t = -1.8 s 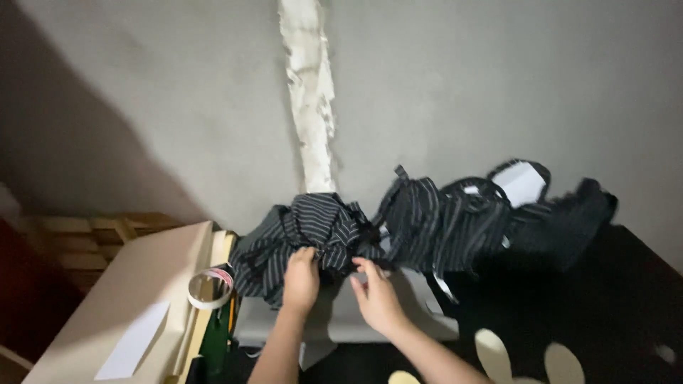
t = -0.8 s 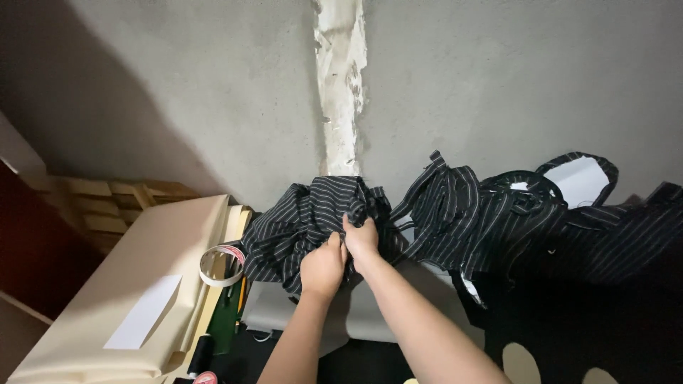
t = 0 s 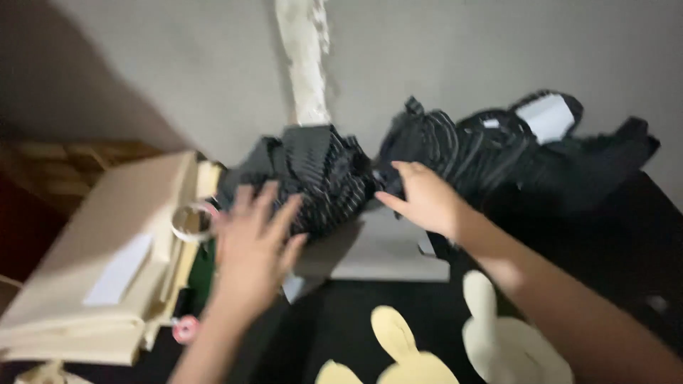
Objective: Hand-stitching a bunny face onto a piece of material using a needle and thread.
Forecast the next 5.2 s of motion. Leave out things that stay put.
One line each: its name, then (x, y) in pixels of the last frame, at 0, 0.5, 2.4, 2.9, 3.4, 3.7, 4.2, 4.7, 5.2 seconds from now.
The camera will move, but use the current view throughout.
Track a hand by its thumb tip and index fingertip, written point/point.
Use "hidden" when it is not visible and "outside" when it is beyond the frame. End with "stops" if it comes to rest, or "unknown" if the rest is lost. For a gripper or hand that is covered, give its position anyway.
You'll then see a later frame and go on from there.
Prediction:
yellow bunny cutout with stitched ear: (411, 369) outside (516, 368) (513, 378) outside outside outside outside outside
needle with black thread: hidden (525, 359) (530, 340) (523, 338) (603, 380) hidden hidden hidden hidden
left hand: (303, 247)/(299, 206) outside (524, 362)/(506, 364) (547, 372)/(533, 374) (512, 362)/outside outside outside outside outside
right hand: (375, 202)/(391, 176) (531, 354)/(525, 347) (552, 350)/(575, 348) outside/(570, 381) outside/(596, 371) outside outside outside outside

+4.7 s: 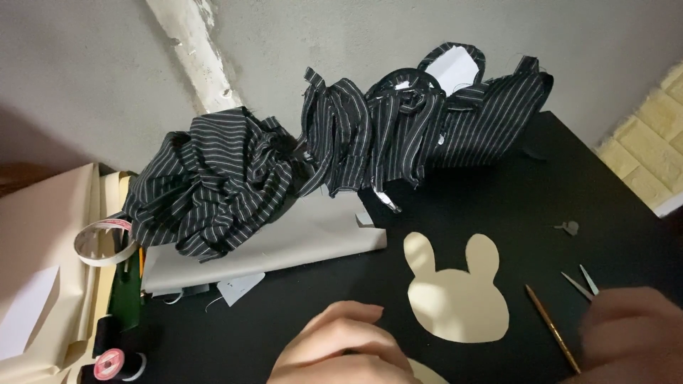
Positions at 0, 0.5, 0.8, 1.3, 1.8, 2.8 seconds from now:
yellow bunny cutout with stitched ear: (424, 374) (445, 370) (436, 351) (438, 338) (433, 340) (391, 323)
left hand: (406, 367)/outside outside/(431, 377) (426, 375)/(417, 365) (445, 332)/(415, 355) (436, 341)/(408, 359) (386, 319)/(359, 340)
right hand: (589, 378)/(566, 364) (478, 378)/(462, 375) (439, 359)/(436, 356) (421, 337)/(431, 334) (438, 341)/(428, 332) (409, 300)/(394, 300)

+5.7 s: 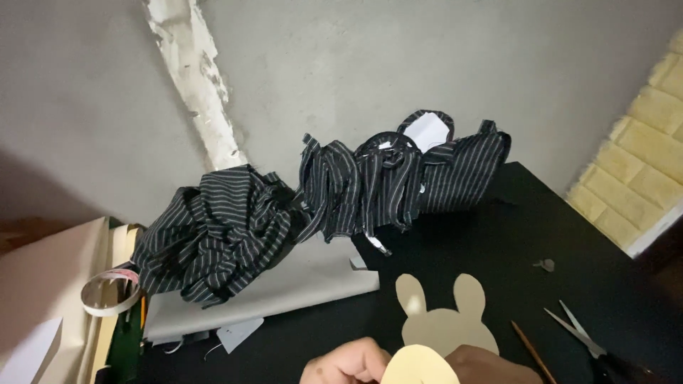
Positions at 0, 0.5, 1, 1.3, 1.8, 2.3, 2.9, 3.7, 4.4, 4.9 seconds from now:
yellow bunny cutout with stitched ear: (419, 368) (417, 370) (423, 374) (400, 360) (402, 363) (397, 353) (396, 352) (416, 366) (414, 362) (392, 357)
needle with black thread: hidden hidden hidden (402, 354) (405, 356) (408, 348) (405, 349) (427, 335) (423, 339) (405, 355)
left hand: (384, 383)/(400, 383) outside outside (395, 350)/(383, 382) (405, 349)/(399, 371) (397, 346)/(384, 375) (392, 352)/(388, 380) (409, 352)/(391, 383) (398, 344)/outside (389, 348)/(381, 372)

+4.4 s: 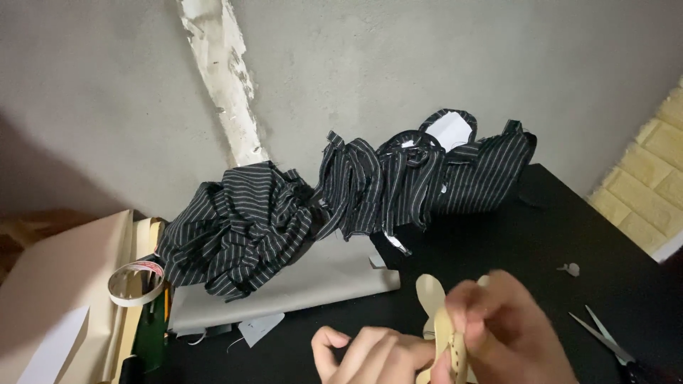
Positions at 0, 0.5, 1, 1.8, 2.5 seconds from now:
yellow bunny cutout with stitched ear: (450, 354) (428, 349) (445, 353) (431, 351) (391, 345)
needle with black thread: (457, 333) (440, 347) (466, 355) (440, 337) (411, 341)
left hand: (438, 335)/(436, 377) (426, 339)/(417, 363) (448, 350)/(439, 366) (428, 335)/(419, 364) (378, 325)/(373, 349)
right hand: (469, 328)/(484, 325) (448, 377)/(445, 351) (460, 377)/(455, 361) (464, 350)/(458, 342) (547, 357)/(546, 302)

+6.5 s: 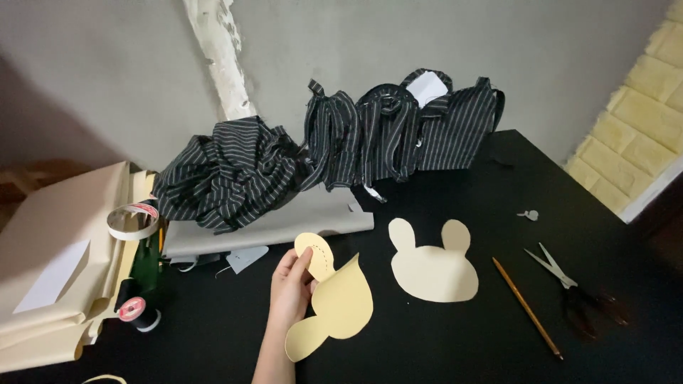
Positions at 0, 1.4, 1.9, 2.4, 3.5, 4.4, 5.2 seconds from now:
yellow bunny cutout with stitched ear: (337, 299) (343, 293) (341, 295) (333, 284) (348, 296) (351, 304) (349, 299)
left hand: (309, 251)/(313, 253) (323, 257)/(323, 257) (328, 257)/(327, 261) (315, 246)/(314, 249) (345, 266)/(341, 277) (351, 273)/(343, 286) (350, 273)/(344, 287)

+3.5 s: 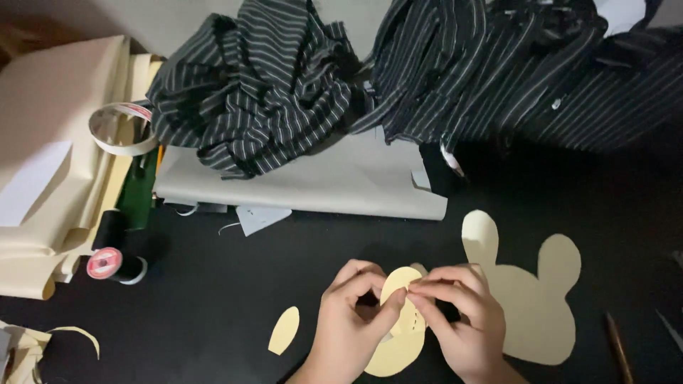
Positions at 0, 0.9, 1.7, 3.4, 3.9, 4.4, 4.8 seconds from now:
yellow bunny cutout with stitched ear: (397, 339) (397, 345) (397, 341) (374, 341) (396, 345) stops
needle with black thread: (409, 290) (419, 295) (415, 308) (398, 273) (418, 314) stops
left hand: (402, 291)/(392, 307) (408, 303)/(390, 315) (405, 299)/(393, 321) (373, 272)/(374, 284) (410, 306)/(405, 315) (412, 311)/(409, 316) (406, 312)/(407, 312)
right hand: (410, 293)/(414, 283) (423, 291)/(428, 295) (438, 304)/(431, 317) (654, 274)/(610, 291) (421, 329)/(415, 333) (427, 322)/(419, 328) (427, 322)/(417, 328)

